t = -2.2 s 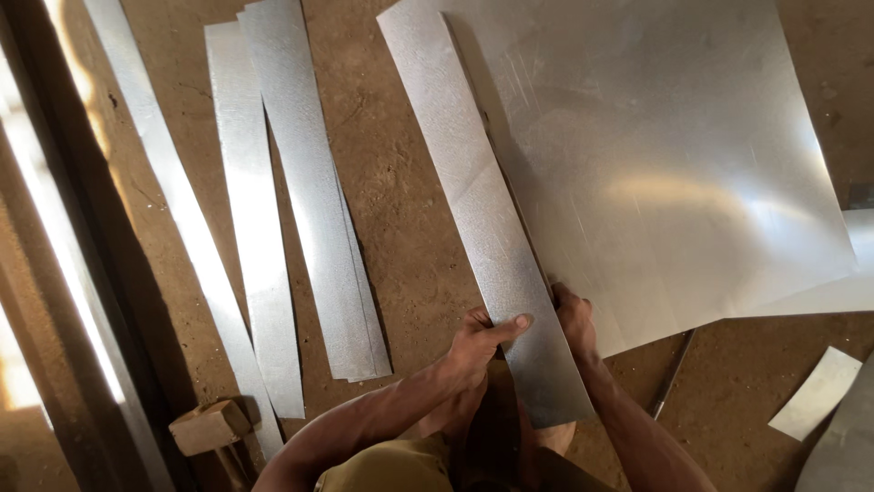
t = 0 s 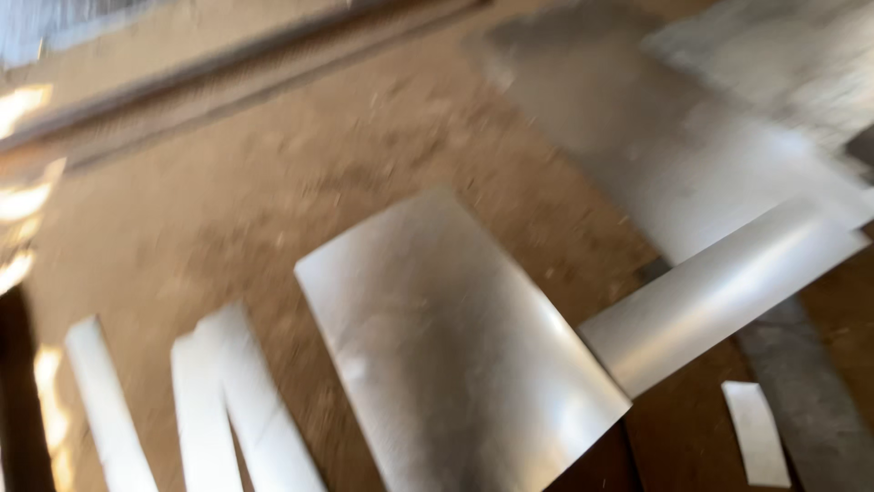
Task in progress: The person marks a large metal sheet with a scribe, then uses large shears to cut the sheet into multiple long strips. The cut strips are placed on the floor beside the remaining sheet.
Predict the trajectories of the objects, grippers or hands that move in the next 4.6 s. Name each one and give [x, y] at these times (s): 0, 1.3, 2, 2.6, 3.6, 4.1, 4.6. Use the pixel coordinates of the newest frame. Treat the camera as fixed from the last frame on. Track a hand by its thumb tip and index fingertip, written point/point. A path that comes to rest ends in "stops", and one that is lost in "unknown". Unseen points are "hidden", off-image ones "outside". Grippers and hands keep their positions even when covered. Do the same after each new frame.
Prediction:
large metal sheet: [457, 348] [481, 352] [483, 355] [481, 357] [490, 355] [490, 347] [491, 347]
large metal shears: hidden outside outside outside outside outside [535, 489]
right hand: [524, 457]/[534, 450] outside outside outside outside outside outside

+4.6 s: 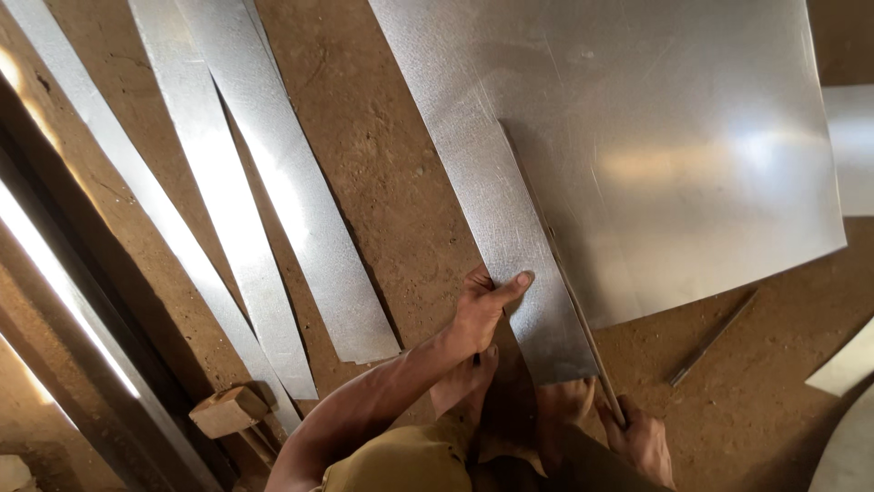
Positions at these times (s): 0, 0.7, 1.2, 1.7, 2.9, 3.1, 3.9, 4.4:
large metal sheet: [635, 150] [649, 131] [649, 123] [659, 119] [659, 119] [659, 119] [537, 111] [587, 83]
large metal shears: [565, 280] [555, 261] [540, 215] hidden [515, 193] [504, 251] [556, 329] [563, 303]
long metal strip: hidden [481, 189] [479, 205] [479, 204] [260, 147] [270, 164] [294, 194] [294, 194]
left hand: [528, 275]/[512, 292] [532, 290]/[517, 305] [536, 302]/[507, 322] [539, 312]/[526, 321] [335, 247]/[336, 240] [331, 271]/[335, 280] [476, 269]/[481, 258] [513, 202]/[510, 186]
right hand: [600, 406]/[612, 405] [588, 363]/[596, 356] [572, 329]/[577, 300] [551, 277]/[565, 238] [546, 333]/[572, 317] [573, 375]/[593, 358] [583, 380]/[603, 360] [559, 368]/[560, 348]

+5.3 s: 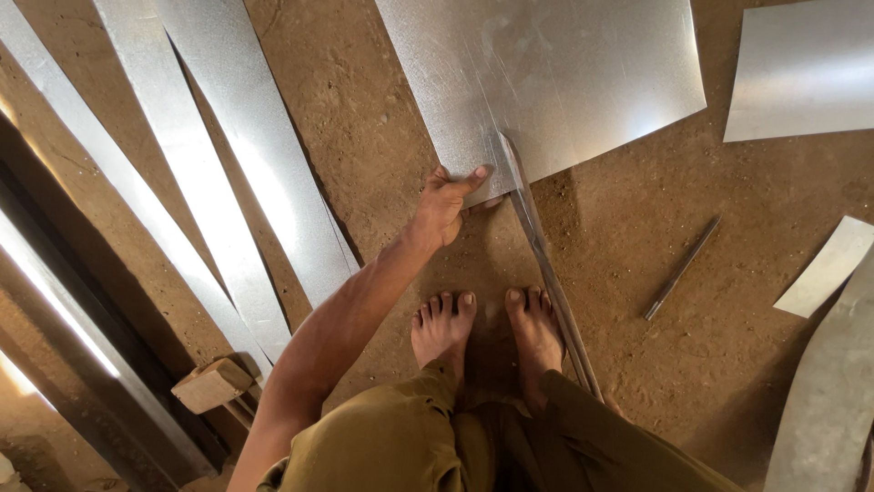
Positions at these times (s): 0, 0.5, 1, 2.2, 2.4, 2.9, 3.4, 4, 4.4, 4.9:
large metal sheet: [546, 82] [536, 73] [544, 98] [559, 96] [553, 91] [572, 83] [574, 79] [581, 50] [573, 55] [574, 57]
large metal shears: [539, 253] [536, 254] [536, 260] [545, 245] [544, 244] [539, 230] [515, 194] [492, 131] [482, 114] [491, 126]
long metal strip: hidden hidden hidden hidden hidden hidden [435, 90] [417, 68] [410, 81] [417, 100]
left hand: [481, 169]/[464, 173] [486, 172]/[472, 184] [495, 211]/[494, 216] [483, 188]/[473, 202] [485, 201]/[480, 208] [495, 218]/[478, 240] [503, 235]/[485, 248] [504, 243]/[467, 272] [506, 236]/[498, 249] [504, 237]/[504, 243]
right hand: [515, 310]/[528, 295] [509, 313]/[522, 296] [574, 393]/[579, 373] [579, 373]/[585, 374] [582, 369]/[583, 368] [578, 352]/[585, 360] [572, 335]/[574, 317] [553, 285]/[556, 252] [549, 259]/[547, 242] [527, 229]/[534, 217]

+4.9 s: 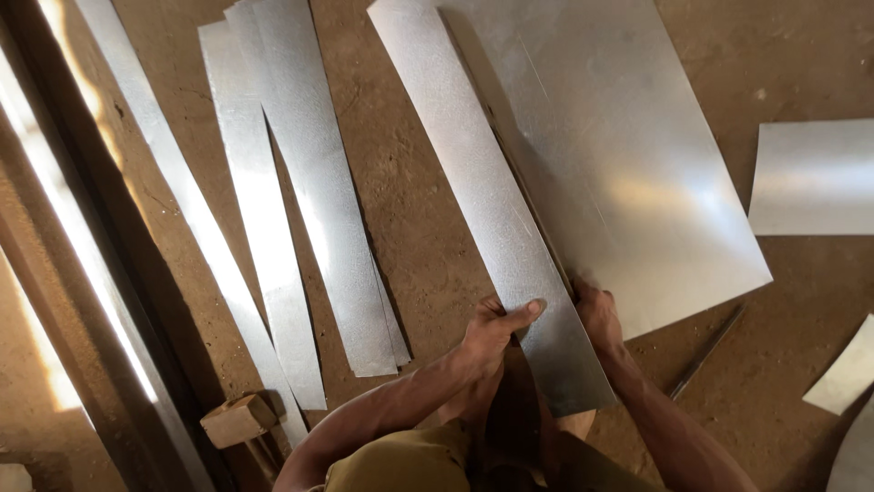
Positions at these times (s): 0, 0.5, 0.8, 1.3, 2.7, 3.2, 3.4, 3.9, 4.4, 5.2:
large metal sheet: [615, 157] [615, 157] [615, 157] [615, 157] [544, 156] [559, 175] [556, 176] [550, 165] [559, 182] [567, 195]
large metal shears: [530, 205] [518, 201] [511, 198] [527, 264] [590, 356] [579, 334] [576, 328] [572, 329] [576, 335] [579, 329]
long metal strip: [492, 205] [485, 222] [379, 180] [360, 189] stops
left hand: [536, 305]/[535, 310] [536, 308]/[540, 307] [414, 259]/[414, 252] [419, 296]/[395, 272] [511, 230]/[501, 229] [528, 245]/[520, 245] [523, 247]/[506, 246] [517, 240]/[498, 247] [535, 290]/[534, 292] [504, 296]/[519, 288]
right hand: [556, 298]/[563, 286] [547, 238]/[548, 227] [546, 316]/[566, 314] [669, 324]/[662, 330] [547, 384]/[545, 356] [545, 379]/[546, 358] [542, 369]/[557, 358] [536, 384]/[542, 367] [591, 451]/[594, 446] [600, 466]/[599, 452]

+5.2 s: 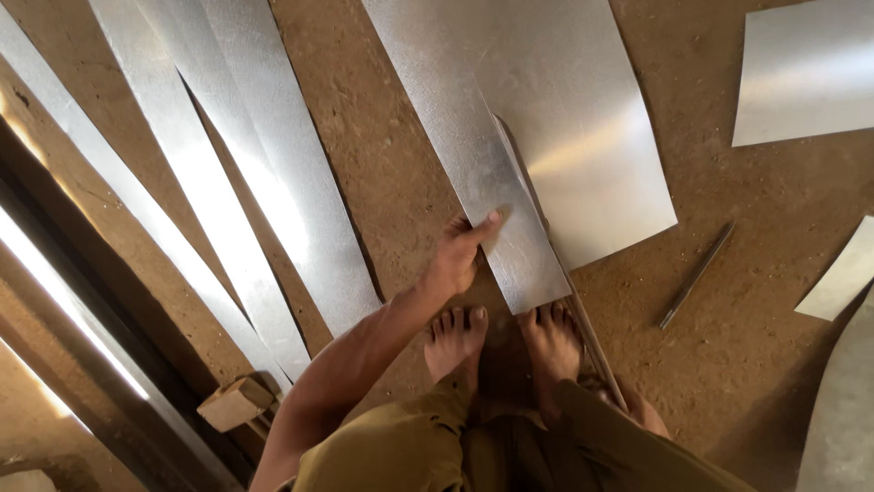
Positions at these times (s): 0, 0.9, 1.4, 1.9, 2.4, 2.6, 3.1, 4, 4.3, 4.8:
large metal sheet: [533, 123] [555, 123] [575, 116] [580, 97] [566, 89] [565, 82] [560, 90] [560, 90] [540, 93] [442, 122]
large metal shears: [563, 267] [556, 251] [537, 209] [513, 153] [506, 139] [488, 104] [500, 207] stops
long metal strip: hidden hidden [481, 141] [468, 142] [449, 139] [437, 146] [447, 187] [259, 194] stops
left hand: [479, 243]/[494, 232] [520, 248]/[501, 268] [532, 269]/[523, 279] [528, 275]/[511, 294] [531, 273]/[503, 293] [529, 280]/[528, 287] [530, 287]/[536, 290] [345, 256]/[314, 240] [441, 294]/[438, 271] [478, 273]/[494, 247]
right hand: [594, 396]/[594, 383] [592, 363]/[599, 363] [590, 343]/[592, 327] [571, 294]/[579, 258] [567, 270]/[567, 249] [552, 241]/[558, 218] [536, 209]/[542, 187] [603, 271]/[649, 233] [599, 253]/[667, 180] [628, 205]/[625, 201]

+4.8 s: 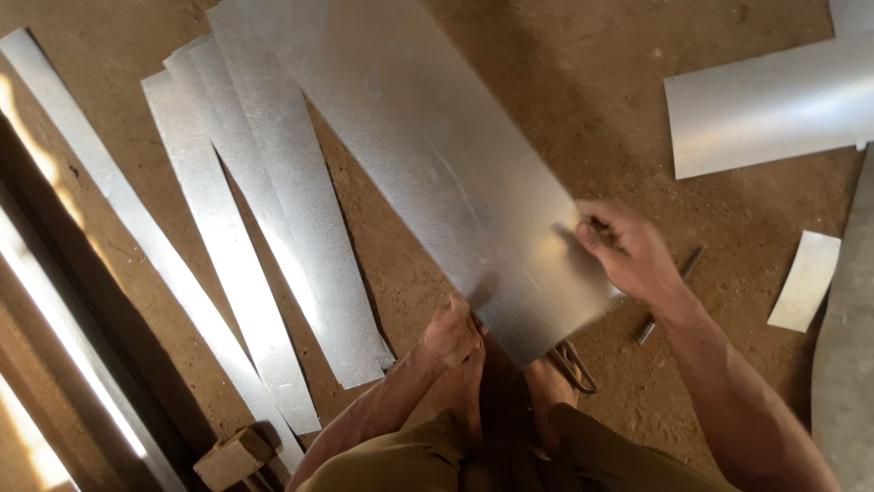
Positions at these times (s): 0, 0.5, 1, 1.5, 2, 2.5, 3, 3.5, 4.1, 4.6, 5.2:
large metal sheet: [430, 164] [421, 149] [432, 115] [442, 140] [446, 144] [445, 144] [450, 159] [449, 161] [460, 177] [470, 189] [463, 181]
large metal shears: [571, 366] [545, 322] [541, 307] [539, 287] [545, 295] [541, 294] [542, 296] [548, 300] [550, 298] [542, 283] [521, 249]
left hand: [471, 304]/[485, 282] [477, 277]/[477, 276] [443, 193]/[443, 189] [465, 223]/[456, 232] [469, 228]/[467, 228] [466, 217]/[459, 222] [489, 259]/[486, 263] [492, 273]/[488, 277] [480, 251]/[475, 256] [505, 291]/[486, 308] [516, 307]/[506, 320]
right hand: [595, 231]/[593, 230] [551, 359]/[572, 338] [573, 379]/[589, 363] [533, 362]/[530, 339] [619, 416]/[623, 393] [588, 392]/[593, 370] [572, 373]/[578, 352] [605, 415]/[615, 412] [611, 424]/[623, 424] [600, 399]/[608, 399] [594, 383]/[589, 359]

